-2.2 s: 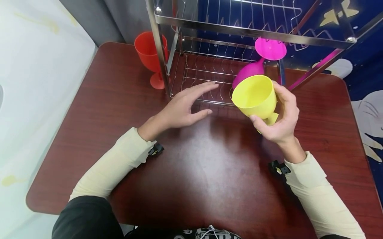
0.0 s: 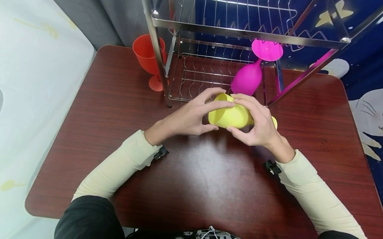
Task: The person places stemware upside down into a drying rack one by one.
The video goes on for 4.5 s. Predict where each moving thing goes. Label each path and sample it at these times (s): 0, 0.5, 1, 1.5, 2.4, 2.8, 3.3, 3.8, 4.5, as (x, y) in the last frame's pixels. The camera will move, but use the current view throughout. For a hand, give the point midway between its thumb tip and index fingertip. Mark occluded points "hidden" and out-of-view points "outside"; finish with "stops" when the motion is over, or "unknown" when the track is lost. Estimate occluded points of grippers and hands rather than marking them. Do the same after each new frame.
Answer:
yellow plastic goblet: (235, 114) (234, 113) (231, 119) (232, 122) (238, 108) (238, 107) (238, 106) (241, 101) (247, 90)
left hand: (222, 118) (222, 116) (218, 114) (214, 109) (212, 97) (212, 97) (212, 96) (207, 89) (201, 85)
right hand: (229, 114) (228, 111) (231, 109) (238, 108) (240, 107) (241, 105) (240, 103) (243, 97) (250, 87)

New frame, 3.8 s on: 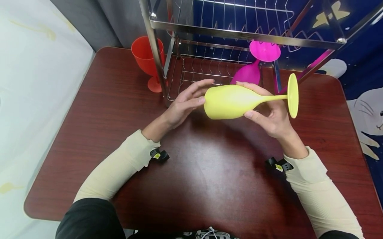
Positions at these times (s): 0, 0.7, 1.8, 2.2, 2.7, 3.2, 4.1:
yellow plastic goblet: (239, 102) (245, 90) (245, 84) (240, 83) (237, 81) (231, 79) hidden
left hand: (206, 90) (199, 86) (179, 75) (165, 67) (156, 61) (151, 56) unknown
right hand: (241, 97) (248, 88) (243, 84) (239, 83) (239, 84) (233, 83) unknown

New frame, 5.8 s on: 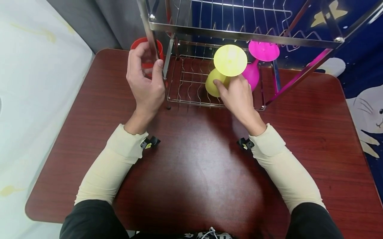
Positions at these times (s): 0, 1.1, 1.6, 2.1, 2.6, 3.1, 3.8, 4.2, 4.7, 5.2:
left hand: (153, 50) (152, 50) (151, 50) (144, 53) (131, 47) (129, 49) (136, 52) (139, 52) (139, 52) (133, 54)
right hand: (217, 77) (220, 69) (221, 68) (224, 67) (229, 68) (234, 69) (246, 72) (245, 74) stops

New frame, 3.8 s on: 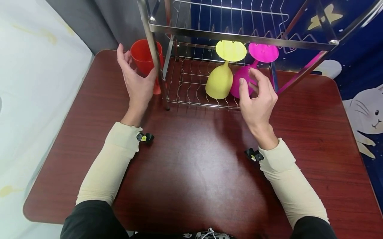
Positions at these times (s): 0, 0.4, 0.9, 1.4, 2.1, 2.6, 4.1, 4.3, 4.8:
red plastic goblet: (147, 62) (147, 61) (145, 61) (141, 63) (138, 70) (137, 75) (150, 95) (154, 100) (162, 104)
left hand: (136, 53) (139, 53) (139, 53) (133, 55) (129, 59) (127, 64) (139, 87) (143, 91) (153, 96)

